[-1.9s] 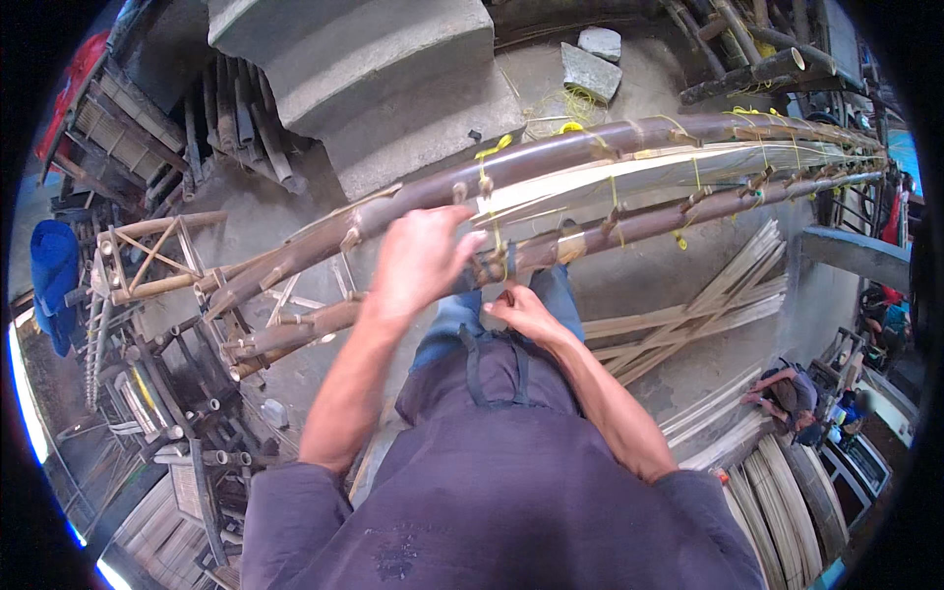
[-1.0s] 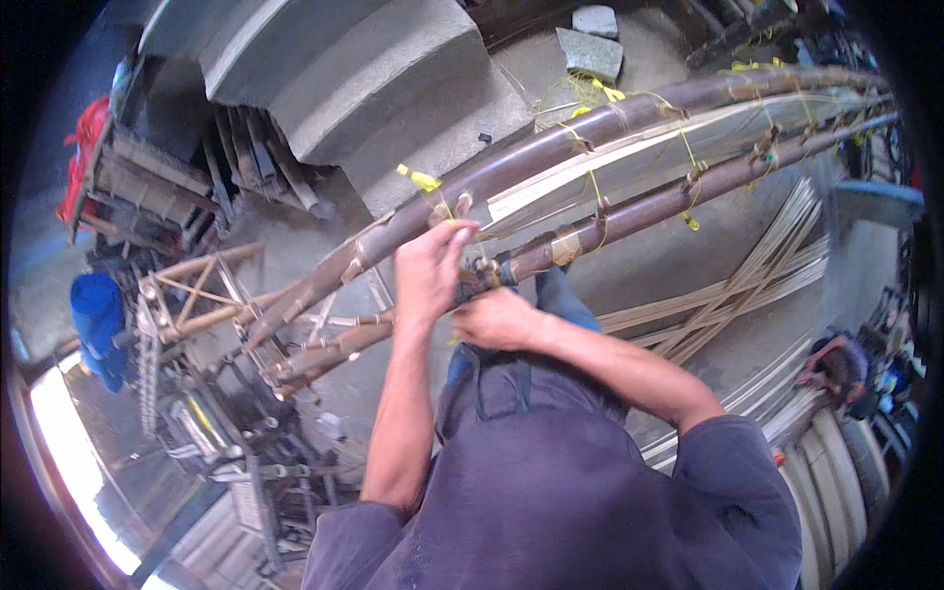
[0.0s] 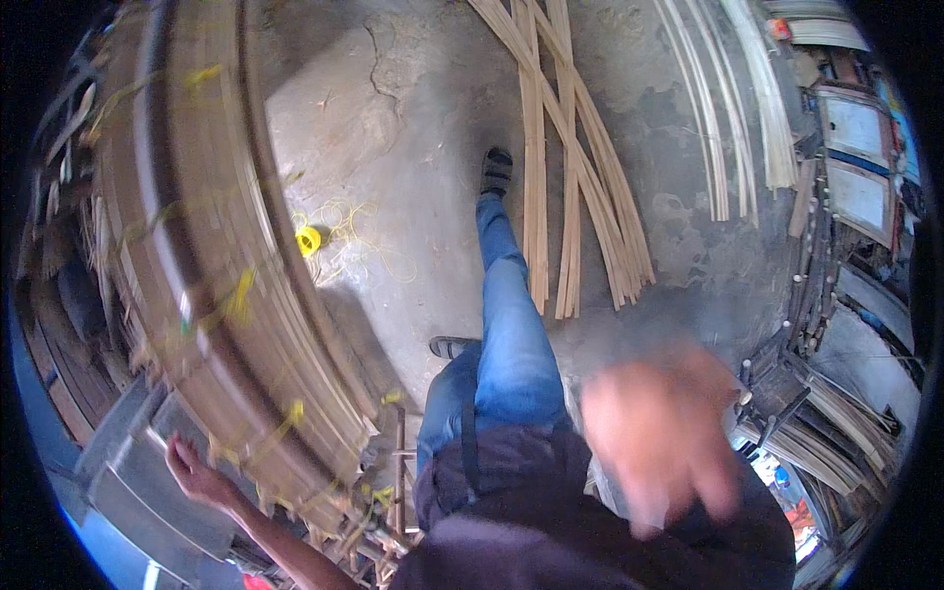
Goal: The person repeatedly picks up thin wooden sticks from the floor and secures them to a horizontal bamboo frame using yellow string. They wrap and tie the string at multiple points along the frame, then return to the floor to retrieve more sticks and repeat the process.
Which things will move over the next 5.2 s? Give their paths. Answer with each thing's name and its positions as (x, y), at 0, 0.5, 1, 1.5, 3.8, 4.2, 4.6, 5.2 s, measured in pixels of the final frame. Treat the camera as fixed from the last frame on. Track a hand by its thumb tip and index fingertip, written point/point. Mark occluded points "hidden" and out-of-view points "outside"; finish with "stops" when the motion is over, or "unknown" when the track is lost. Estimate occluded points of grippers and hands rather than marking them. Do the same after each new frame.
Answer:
long thin bamboo strip: hidden (535, 127) (542, 73) (166, 63) hidden hidden hidden hidden
left hand: (174, 444)/(173, 436) (194, 261)/(167, 264) (434, 302)/(421, 283) (325, 316)/(328, 301) unknown
right hand: (676, 466)/(619, 469) (530, 119)/(539, 123) (559, 136)/(561, 140) unknown

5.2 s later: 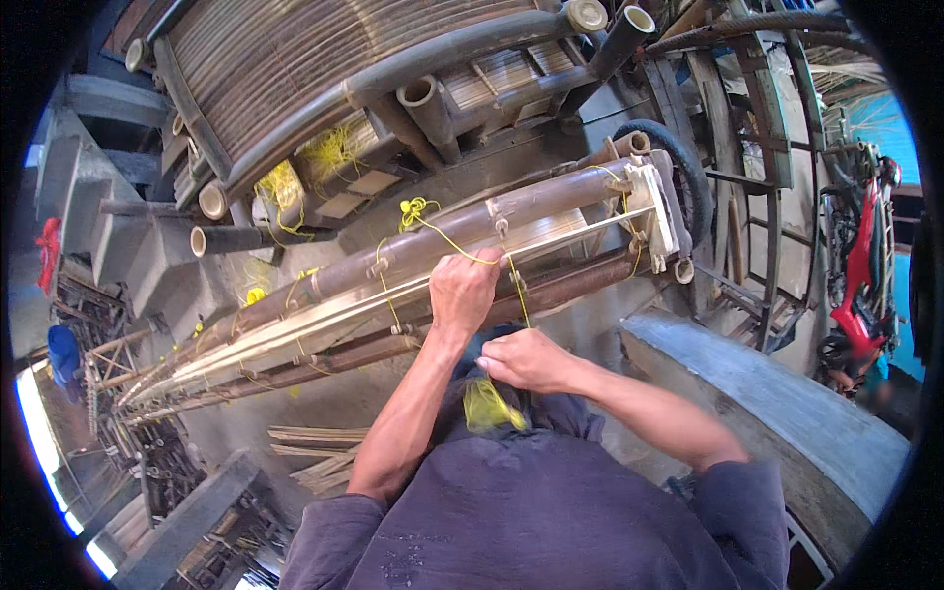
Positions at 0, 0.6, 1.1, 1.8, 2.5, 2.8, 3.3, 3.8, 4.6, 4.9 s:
long thin bamboo strip: (376, 302) (430, 281) (428, 281) (333, 320) (333, 320) (333, 320) (308, 323) (276, 341) (276, 337) (282, 334)
yellow string with bundled ends: (627, 218) (627, 218) (591, 215) (619, 216) (623, 221) (623, 221) (623, 221) (623, 221) hidden hidden
yellow string with bundled ends: (388, 295) (388, 295) (388, 295) (388, 295) (388, 295) (406, 314) (392, 270) (391, 293) stops
yellow string with bundled ends: hidden hidden hidden hidden (286, 348) (286, 348) (286, 348) (248, 336) (200, 319) (262, 313)
left hand: (498, 265)/(497, 257) (498, 149)/(478, 156) (609, 225)/(603, 217) (606, 131)/(605, 147) (314, 227)/(324, 226) (374, 280)/(377, 272) (411, 288)/(407, 287) (380, 202)/(383, 220) (314, 332)/(313, 327) (314, 328)/(315, 325)
right hand: (481, 340)/(495, 342) (590, 339)/(605, 321) (583, 182)/(568, 167) (581, 324)/(583, 317) (508, 342)/(503, 347) (421, 368)/(422, 365) (353, 197)/(377, 199) (400, 380)/(410, 379) (207, 338)/(210, 324) (237, 257)/(251, 279)

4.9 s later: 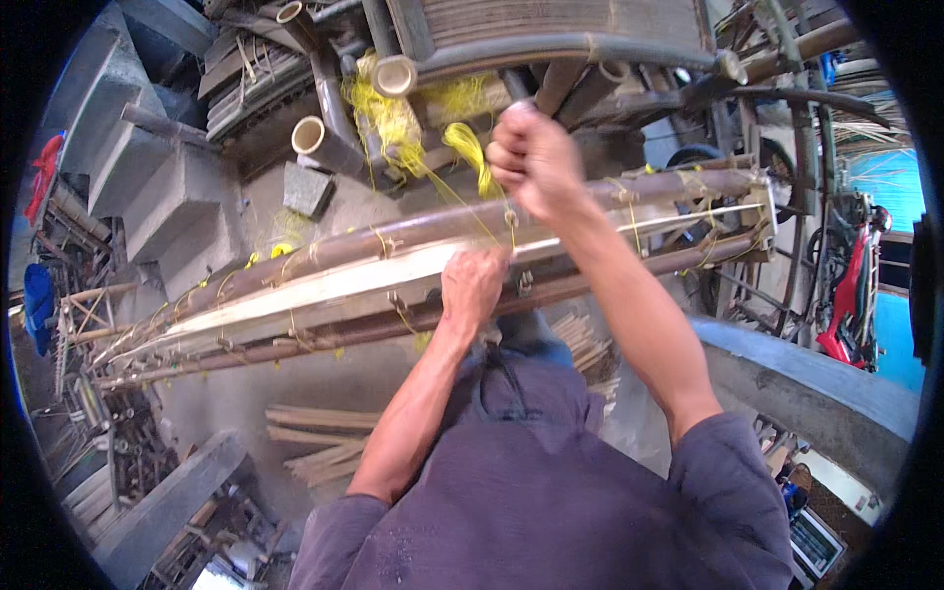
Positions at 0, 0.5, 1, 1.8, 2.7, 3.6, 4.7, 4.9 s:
long thin bamboo strip: (406, 274) (382, 279) (377, 287) stops
yellow string with bundled ends: (494, 214) (508, 229) (519, 271) (387, 274) stops
yellow string with bundled ends: hidden hidden (416, 230) (390, 222) (367, 207) (424, 275) (402, 292) (390, 290)
left hand: (505, 257)/(502, 255) (501, 259)/(498, 253) (526, 184)/(514, 206) (351, 187)/(340, 189) (305, 185)/(300, 184) (299, 211)/(297, 198) (381, 257)/(388, 264) (392, 184)/(390, 202)
right hand: (518, 128)/(518, 162) (496, 186)/(500, 193) (470, 379)/(484, 376) (475, 409)/(483, 391) (470, 380)/(473, 366) (426, 355)/(424, 353) (374, 372)/(387, 371) (387, 371)/(395, 370)

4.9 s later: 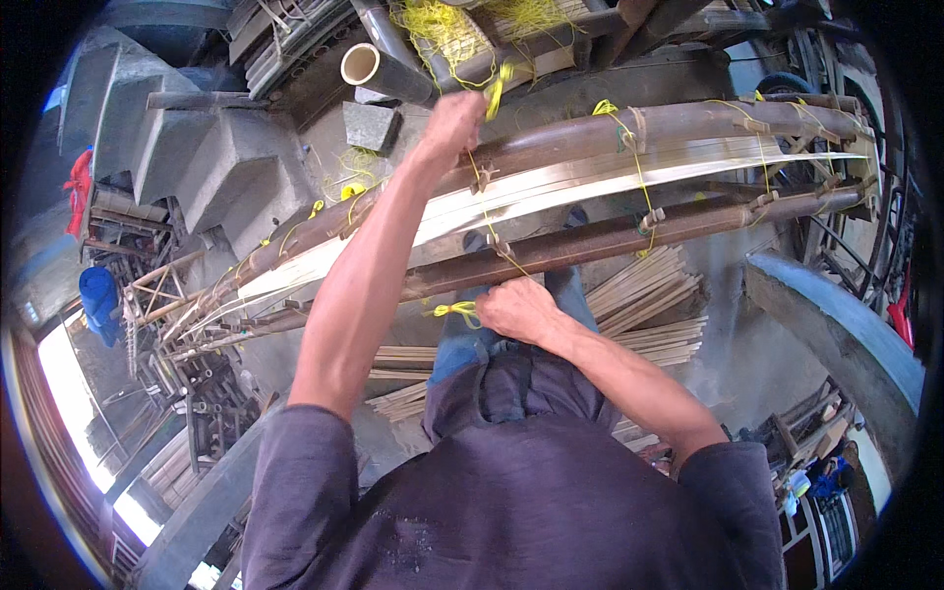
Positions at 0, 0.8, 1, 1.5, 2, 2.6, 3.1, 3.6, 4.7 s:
long thin bamboo strip: (450, 230) (450, 230) (449, 220) (441, 228) (422, 236) (373, 247) (362, 243) (366, 252) (338, 252)
yellow string with bundled ends: (488, 221) (376, 263) (376, 263) (376, 263) (376, 263) (378, 282) (350, 199) (384, 253) hidden
yellow string with bundled ends: (371, 269) (371, 269) (371, 269) (371, 269) (371, 269) (371, 269) (371, 269) hidden (231, 279)
left hand: (486, 99)/(485, 120) (353, 179)/(363, 157) (321, 232)/(331, 214) (314, 282)/(324, 271) (309, 281)/(319, 272) (376, 255)/(377, 240) (387, 245)/(385, 247) (375, 147)/(375, 167) (302, 271)/(305, 269)
right hand: (486, 314)/(495, 312) (558, 238)/(561, 223) (610, 179)/(617, 170) (578, 188)/(577, 177) (581, 177)/(592, 172) (377, 324)/(389, 316) (332, 160)/(349, 183) (398, 333)/(405, 327) (204, 252)/(227, 251)

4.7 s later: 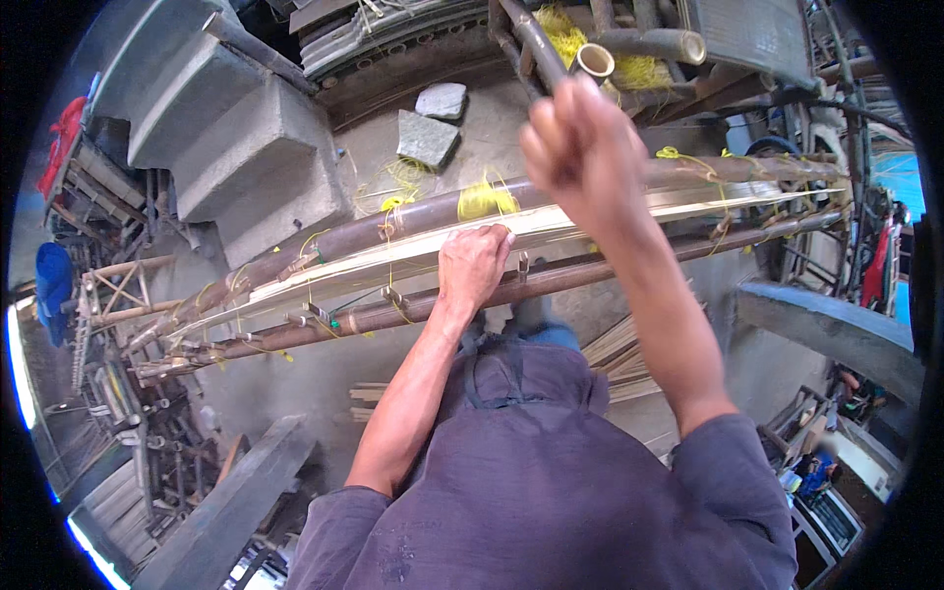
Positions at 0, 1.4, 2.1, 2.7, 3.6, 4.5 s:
long thin bamboo strip: (524, 232) (512, 236) (453, 229) (507, 229) (380, 248) (380, 248)
yellow string with bundled ends: (490, 204) (518, 226) (459, 243) (400, 263) stops
yellow string with bundled ends: (391, 268) hidden (333, 149) (380, 179) (323, 276) (305, 279)
left hand: (512, 238)/(503, 239) (489, 146)/(480, 151) (408, 252)/(403, 250) (395, 253)/(393, 248) (302, 190)/(313, 185) (305, 191)/(304, 216)
right hand: (520, 133)/(521, 156) (484, 360)/(475, 335) (345, 155)/(380, 143) (372, 145)/(370, 146) (345, 351)/(362, 331) (305, 357)/(319, 356)

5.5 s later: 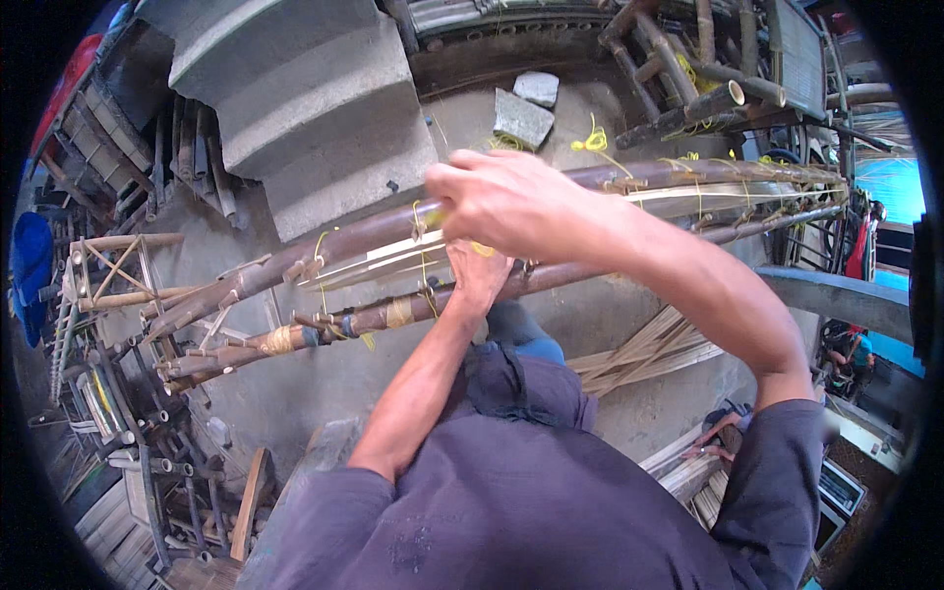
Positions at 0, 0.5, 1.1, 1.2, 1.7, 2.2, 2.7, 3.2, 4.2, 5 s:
long thin bamboo strip: (656, 196) (658, 197) (612, 211) (612, 211) (629, 217) (610, 202) (533, 229) (558, 226) hidden hidden
yellow string with bundled ends: (457, 229) (526, 232) (531, 242) (531, 242) (531, 242) (531, 242) (531, 242) (531, 242) hidden hidden
yellow string with bundled ends: (423, 268) (423, 268) (423, 268) (436, 269) (386, 136) (417, 267) (435, 273) (435, 273) (435, 273) hidden
yellow string with bundled ends: hidden hidden hidden hidden (315, 270) (315, 270) (306, 303) (287, 258) (277, 238) hidden
left hand: (520, 227)/(508, 211) (520, 229)/(513, 231) (432, 152)/(426, 149) (424, 196)/(423, 185) (436, 245)/(429, 243) (422, 169)/(425, 186) (317, 277)/(320, 271) (337, 276)/(339, 273) (270, 188)/(260, 196) (606, 296)/(610, 279)
right hand: (487, 213)/(466, 206) (478, 323)/(484, 320) (445, 348)/(450, 323) (434, 349)/(437, 339) (413, 161)/(432, 163) (424, 367)/(429, 362) (343, 357)/(347, 356) (302, 185)/(321, 189) (493, 439)/(506, 431) (586, 405)/(585, 407)

